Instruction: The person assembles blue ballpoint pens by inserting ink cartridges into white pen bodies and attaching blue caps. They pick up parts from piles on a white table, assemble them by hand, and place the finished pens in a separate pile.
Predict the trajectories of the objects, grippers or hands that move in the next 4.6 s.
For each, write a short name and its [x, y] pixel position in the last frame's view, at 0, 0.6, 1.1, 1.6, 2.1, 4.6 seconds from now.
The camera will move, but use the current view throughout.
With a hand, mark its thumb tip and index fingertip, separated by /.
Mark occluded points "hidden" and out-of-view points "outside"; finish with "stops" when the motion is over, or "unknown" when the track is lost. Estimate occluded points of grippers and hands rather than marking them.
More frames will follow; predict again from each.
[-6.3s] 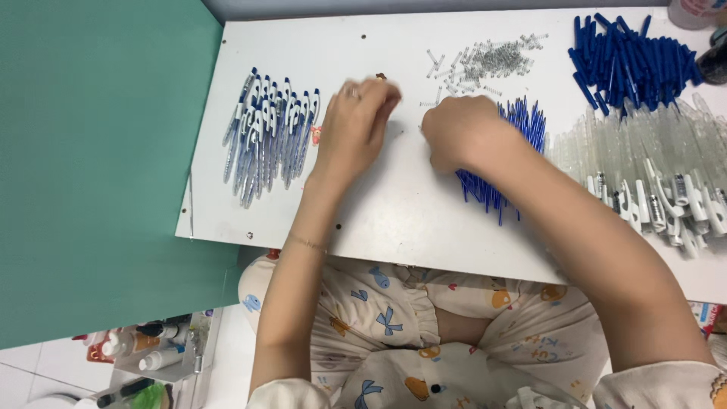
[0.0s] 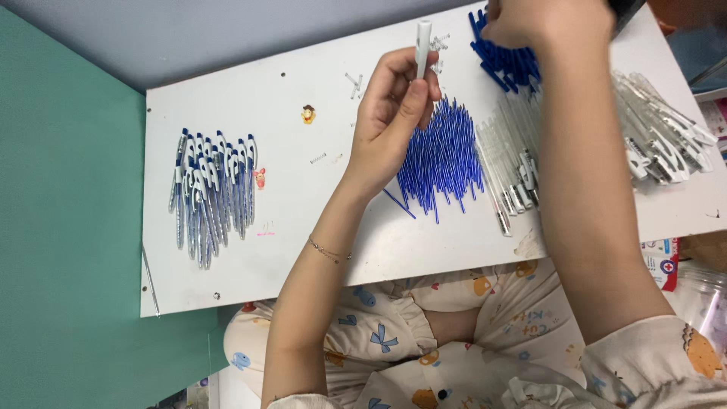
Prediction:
clear pen body with white clip: [421, 62] [427, 57] [434, 51] [432, 51] [429, 51] [414, 79]
left hand: [421, 82]/[435, 60] [426, 76]/[439, 54] [431, 71]/[446, 48] [429, 72]/[442, 50] [426, 70]/[440, 49] [409, 85]/[431, 64]
right hand: [496, 27]/[499, 17] [482, 33]/[483, 22] [480, 20]/[493, 12] [482, 25]/[496, 15] [479, 34]/[487, 15] outside/[390, 9]

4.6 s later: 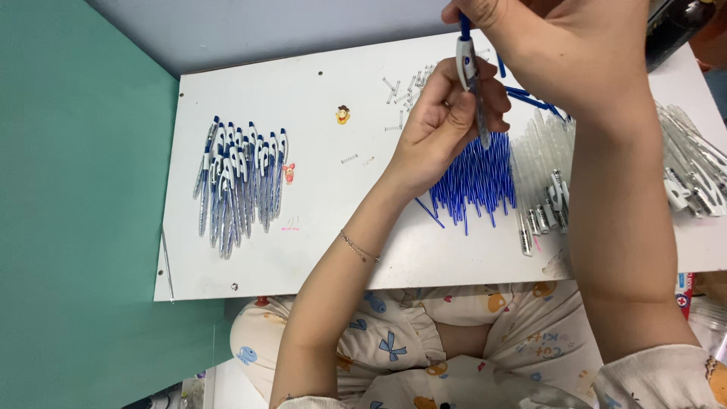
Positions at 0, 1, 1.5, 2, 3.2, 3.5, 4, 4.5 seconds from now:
clear pen body with white clip: [473, 89] [468, 83] [460, 79] [452, 76] [469, 87] [458, 87] [462, 89] [468, 88]
left hand: [469, 94]/[490, 76] [468, 91]/[491, 69] [461, 87]/[478, 66] [451, 83]/[467, 71] [471, 97]/[486, 70] [462, 97]/[472, 84] [460, 96]/[478, 73] [465, 101]/[488, 72]

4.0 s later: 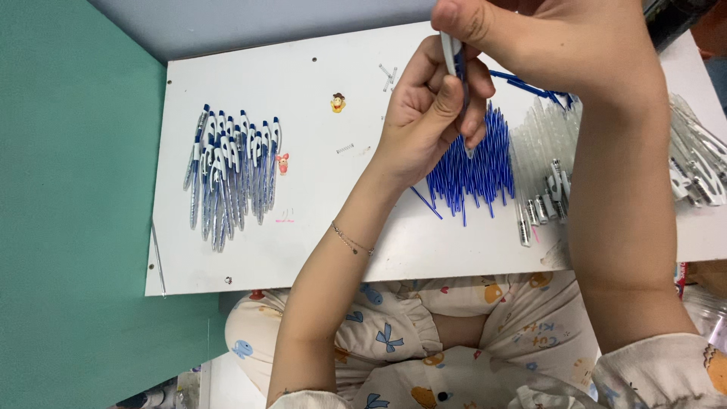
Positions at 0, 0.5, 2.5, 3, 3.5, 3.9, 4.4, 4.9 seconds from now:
clear pen body with white clip: [459, 73] [465, 72] [457, 81] [222, 163] hidden hidden hidden hidden
blue ink cartridge: [423, 200] [423, 200] [423, 200] [423, 200] [398, 184] [377, 170] [349, 152] [351, 149]
small metal spring: [344, 149] [344, 149] [344, 149] [344, 149] [344, 149] [335, 137] [321, 120] [318, 119]
left hand: [457, 81]/[476, 56] [461, 86]/[485, 56] [454, 67]/[475, 37] [238, 177]/[235, 169] [287, 155]/[279, 142] [325, 154]/[333, 154] [323, 126]/[330, 120] [321, 124]/[327, 119]
right hand: [433, 10]/[461, 63] outside/[434, 33] unknown

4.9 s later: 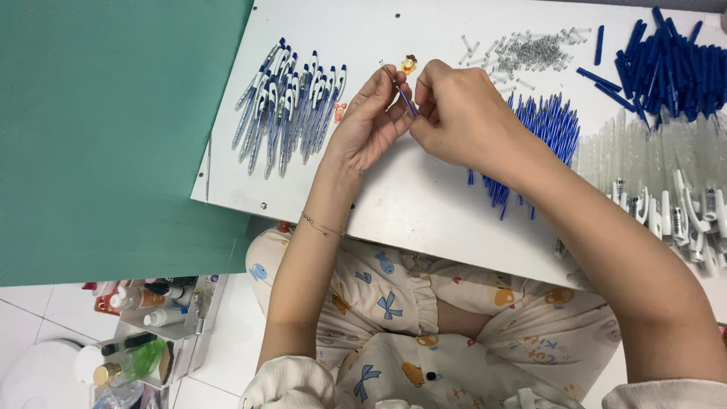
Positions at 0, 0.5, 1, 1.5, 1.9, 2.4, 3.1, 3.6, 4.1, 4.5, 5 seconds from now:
blue ink cartridge: [410, 106] [425, 81] [503, 28] [501, 59] [505, 62] [529, 74] [514, 78] [504, 80] [506, 78] [508, 56] [443, 36]
small metal spring: [386, 70] [424, 37] outside [489, 21] [501, 25] [533, 54] hidden hidden hidden hidden hidden
clear pen body with white clip: hidden hidden hidden hidden [644, 73] [613, 54] [565, 25] outside [502, 27] [462, 28] [447, 36]
left hand: [388, 76]/[395, 72] [412, 85]/[417, 76] [490, 11]/[496, 11] [497, 43]/[506, 45] [506, 50]/[515, 52] [530, 77]/[537, 76] [531, 89]/[546, 56] [495, 51]/outside [503, 66]/[500, 42] [475, 40]/[491, 30] [477, 31]/[482, 24]
right hand: [415, 119]/[420, 108] [426, 93]/[430, 74] [635, 73]/[621, 77] [624, 160]/[631, 168] [663, 53]/[674, 75] unknown

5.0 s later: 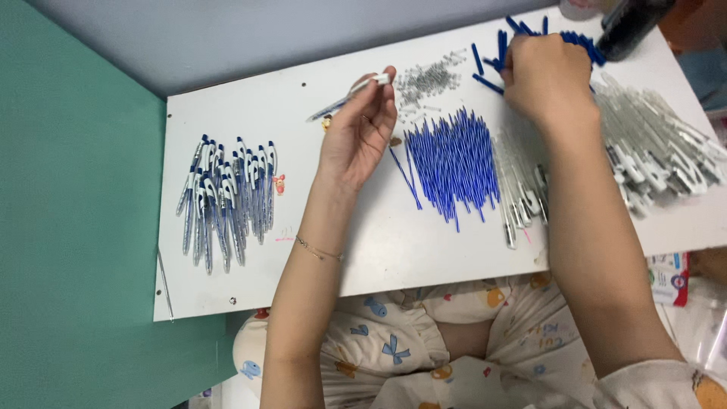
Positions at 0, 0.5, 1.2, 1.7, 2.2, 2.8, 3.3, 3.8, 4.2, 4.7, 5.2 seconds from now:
clear pen body with white clip: [351, 97] [354, 101] [366, 102] [411, 98] [418, 101] [426, 108] [415, 109] [428, 111] [438, 109] [437, 105] [432, 99]
dark blue pen cap: hidden [427, 60] [434, 63] [479, 26] outside [460, 44] [461, 49] [449, 60] [445, 62] [446, 59] [432, 58]
left hand: [375, 86]/[377, 79] [385, 90]/[380, 69] [399, 96]/[395, 75] [374, 81]/[413, 84] [421, 121]/[443, 101] [434, 125]/[454, 112] [428, 120]/[451, 112] [437, 122]/[466, 122] [444, 123]/[468, 115] [441, 121]/[470, 116] [443, 112]/[463, 95]
right hand: [516, 73]/[514, 72] [439, 49]/[434, 51] [419, 77]/[417, 62] [452, 56]/[440, 49] [474, 17]/outside [472, 31]/[447, 32] [470, 43]/[442, 18] [455, 54]/[428, 28] [447, 59]/[429, 24] [440, 51]/[439, 31] [432, 55]/[425, 45]

